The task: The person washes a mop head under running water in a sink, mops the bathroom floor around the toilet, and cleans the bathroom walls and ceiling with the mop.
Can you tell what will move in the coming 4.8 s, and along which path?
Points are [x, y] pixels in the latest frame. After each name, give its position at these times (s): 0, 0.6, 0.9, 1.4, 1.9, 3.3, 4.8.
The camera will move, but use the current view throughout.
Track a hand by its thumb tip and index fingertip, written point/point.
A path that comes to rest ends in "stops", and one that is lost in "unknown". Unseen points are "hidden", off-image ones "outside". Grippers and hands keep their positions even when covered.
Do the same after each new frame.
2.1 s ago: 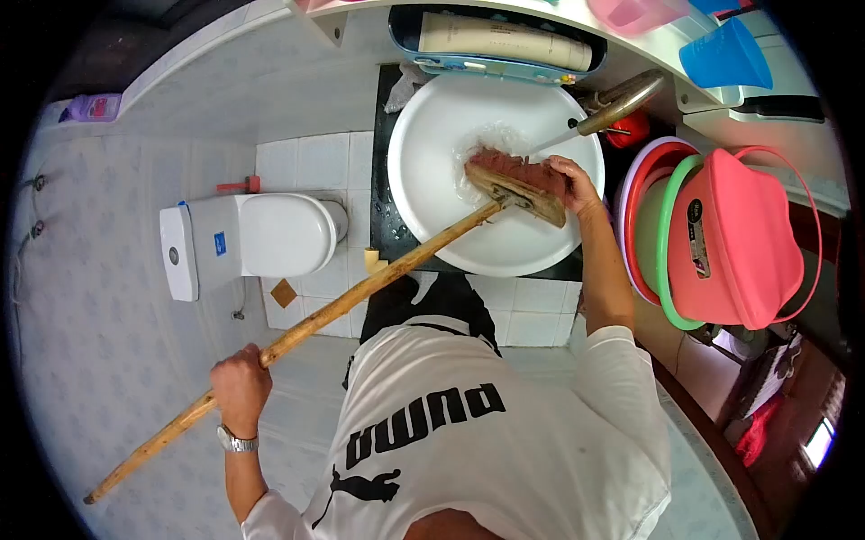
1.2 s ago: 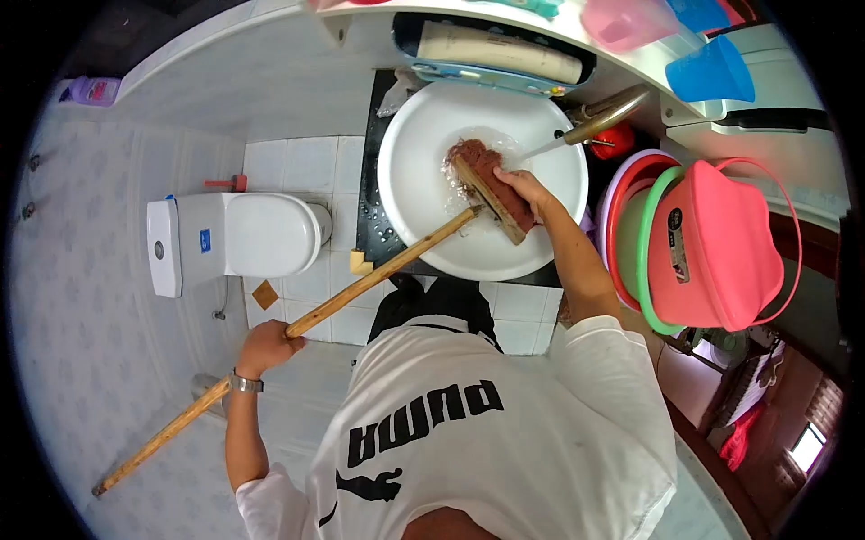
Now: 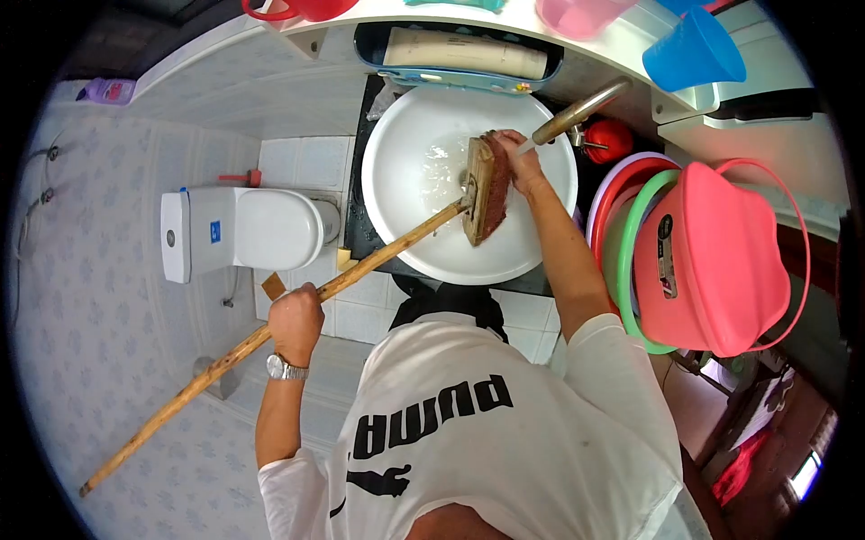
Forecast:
left hand: [309, 298]/[308, 304] [308, 301]/[307, 307] [303, 309]/[298, 315] [300, 305]/[293, 313] [287, 303]/[283, 309] [290, 299]/[283, 305] [305, 284]/[302, 287]
right hand: [496, 133]/[495, 133] [511, 157]/[496, 161] [496, 150]/[489, 156] [506, 156]/[485, 157] [507, 157]/[483, 162] [522, 179]/[520, 173] [502, 172]/[480, 174]

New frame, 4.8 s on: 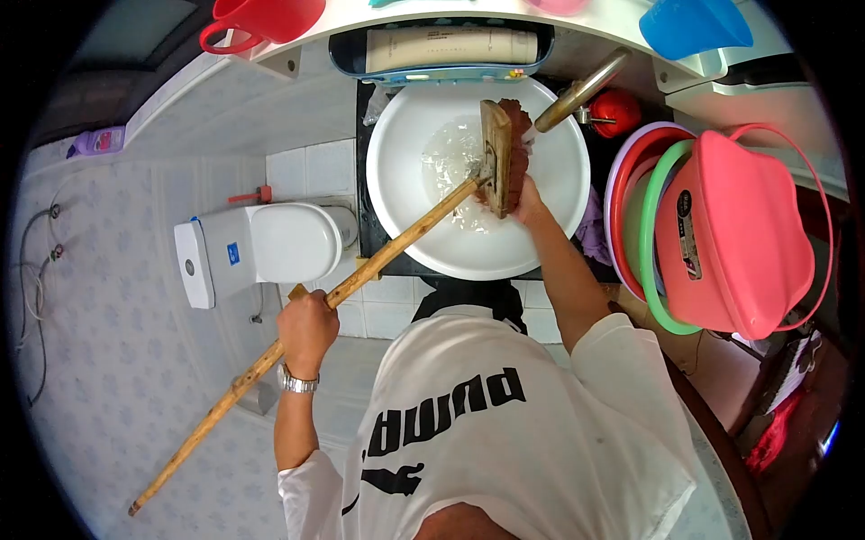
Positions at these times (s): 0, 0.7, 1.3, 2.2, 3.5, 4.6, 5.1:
wooden-handled mop with reddish-brown head: [345, 290] [337, 270] [330, 281] [335, 271] [341, 264] [332, 267] [341, 265]
left hand: [324, 304]/[322, 307] [310, 292]/[307, 295] [294, 309]/[294, 313] [295, 306]/[292, 310] [300, 292]/[301, 296] [311, 282]/[308, 287] [314, 293]/[306, 293]
right hand: [509, 161]/[487, 166] [514, 132]/[492, 131] [483, 192]/[483, 185] [487, 177]/[488, 178] [485, 183]/[482, 170] [500, 191]/[496, 183] [500, 162]/[481, 163]

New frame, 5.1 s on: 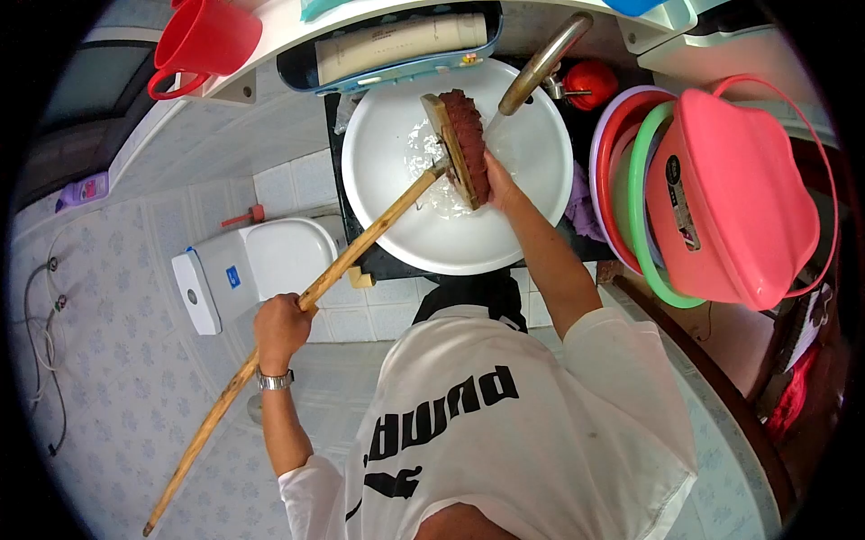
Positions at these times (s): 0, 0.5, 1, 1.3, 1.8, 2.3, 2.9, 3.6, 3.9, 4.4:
wooden-handled mop with reddish-brown head: [328, 278] [324, 284] [328, 331] [343, 328] [325, 319] [337, 327] [312, 298] [304, 290] [317, 292] [312, 294]
left hand: [306, 309]/[298, 310] [320, 302]/[308, 309] [322, 349]/[308, 360] [340, 341]/[326, 351] [321, 335]/[307, 346] [331, 338]/[318, 346] [312, 313]/[298, 324] [298, 310]/[285, 319] [312, 316]/[298, 321] [301, 318]/[290, 320]
right hand: [477, 150]/[458, 153] [491, 133]/[482, 142] [458, 173]/[455, 175] [507, 165]/[507, 166] [453, 160]/[446, 162] [505, 170]/[506, 173] [464, 215]/[465, 203] [488, 175]/[487, 160] [508, 128]/[489, 122] [489, 124]/[478, 121]

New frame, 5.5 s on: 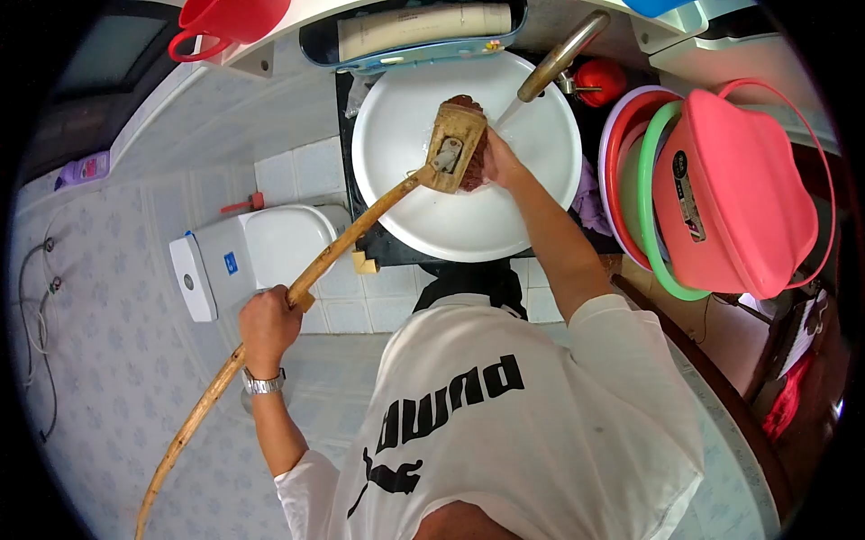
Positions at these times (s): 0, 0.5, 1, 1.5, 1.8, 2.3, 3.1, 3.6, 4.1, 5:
wooden-handled mop with reddish-brown head: [315, 271] [317, 277] [311, 271] [305, 276] [301, 284] [296, 277] [324, 277] [319, 281] [302, 279] [318, 289]
metal faucet lever: [584, 89] [584, 89] [584, 89] [584, 89] [584, 89] [584, 89] [583, 84] [579, 71] [586, 80] [586, 80]
left hand: [289, 305]/[283, 305] [293, 313]/[288, 313] [293, 304]/[286, 304] [279, 305]/[276, 306] [277, 308]/[276, 313] [274, 304]/[272, 311] [286, 317]/[283, 322] [287, 317]/[283, 323] [263, 331]/[263, 339] [288, 327]/[287, 325]
right hand: [483, 120]/[460, 126] [491, 123]/[474, 124] [501, 100]/[474, 102] [476, 123]/[463, 127] [489, 131]/[480, 125] [473, 201]/[477, 178] [568, 93]/[598, 89] [563, 66]/[597, 66] [471, 190]/[469, 174] [528, 116]/[489, 107]

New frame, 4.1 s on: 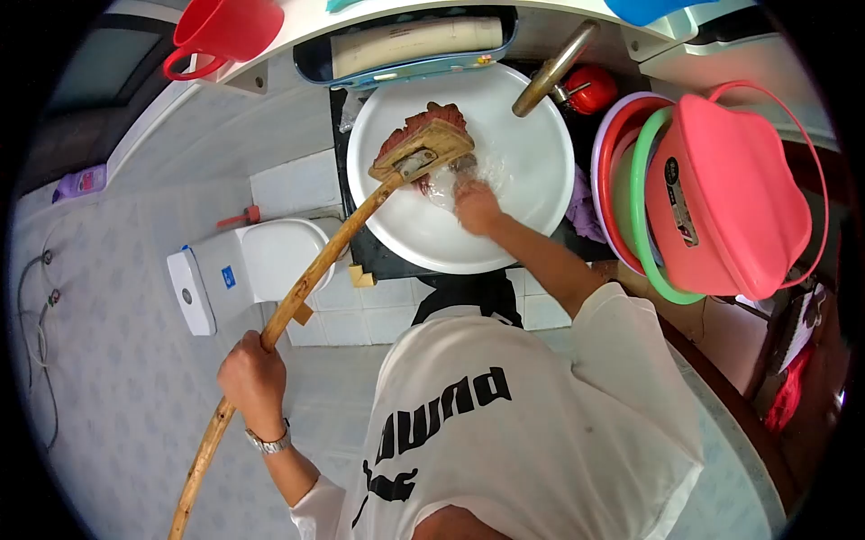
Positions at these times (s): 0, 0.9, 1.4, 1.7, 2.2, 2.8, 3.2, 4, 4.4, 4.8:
wooden-handled mop with reddish-brown head: [297, 293] [313, 303] [306, 338] [300, 344] [310, 343] [294, 368] [283, 387] [300, 369] [272, 382] [274, 375]
left hand: [259, 345]/[259, 352] [284, 341]/[283, 338] [302, 338]/[298, 340] [292, 342]/[291, 345] [289, 368]/[289, 373] [287, 367]/[288, 368] [290, 375]/[290, 375] [290, 374]/[290, 378] stops
right hand: [464, 203]/[462, 188] [518, 127]/[480, 120] [507, 135]/[485, 136] [493, 132]/[474, 131] [478, 122]/[462, 132] [469, 124]/[463, 137] [460, 119]/[434, 132] [453, 141]/[443, 144] [434, 154]/[429, 179] [429, 156]/[440, 170]

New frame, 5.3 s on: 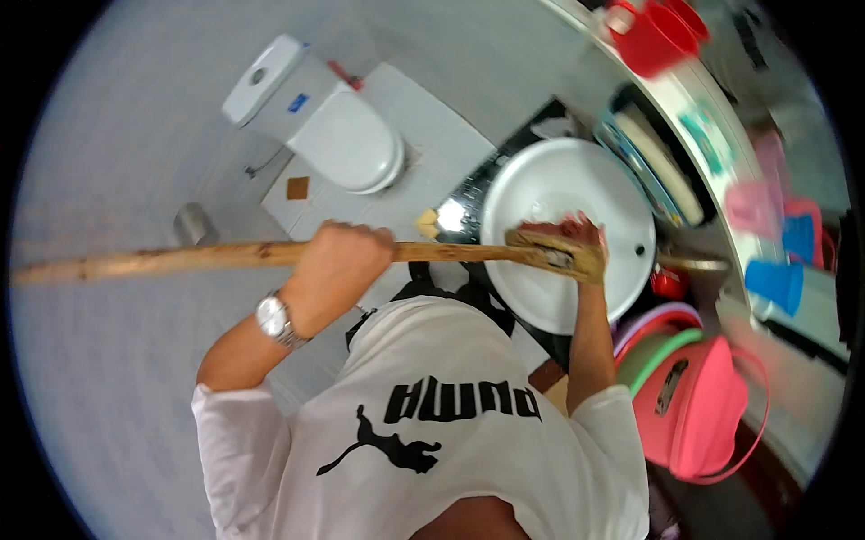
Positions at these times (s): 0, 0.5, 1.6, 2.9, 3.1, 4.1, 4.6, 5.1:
wooden-handled mop with reddish-brown head: [351, 252] [393, 250] [383, 247] [384, 250] [381, 247] [393, 245] [387, 241] [380, 234]
left hand: [368, 257]/[366, 256] [344, 242]/[345, 245] [338, 240]/[340, 243] [369, 254]/[348, 252] [381, 265]/[341, 251] [381, 262]/[339, 250] [375, 256]/[334, 245] [355, 251]/[307, 241]
right hand: [603, 224]/[577, 210] [614, 233]/[591, 214] [582, 192]/[574, 195] [590, 201]/[582, 203] [588, 201]/[579, 202] [580, 231]/[562, 227] [571, 225]/[552, 231] [554, 255]/[559, 252]

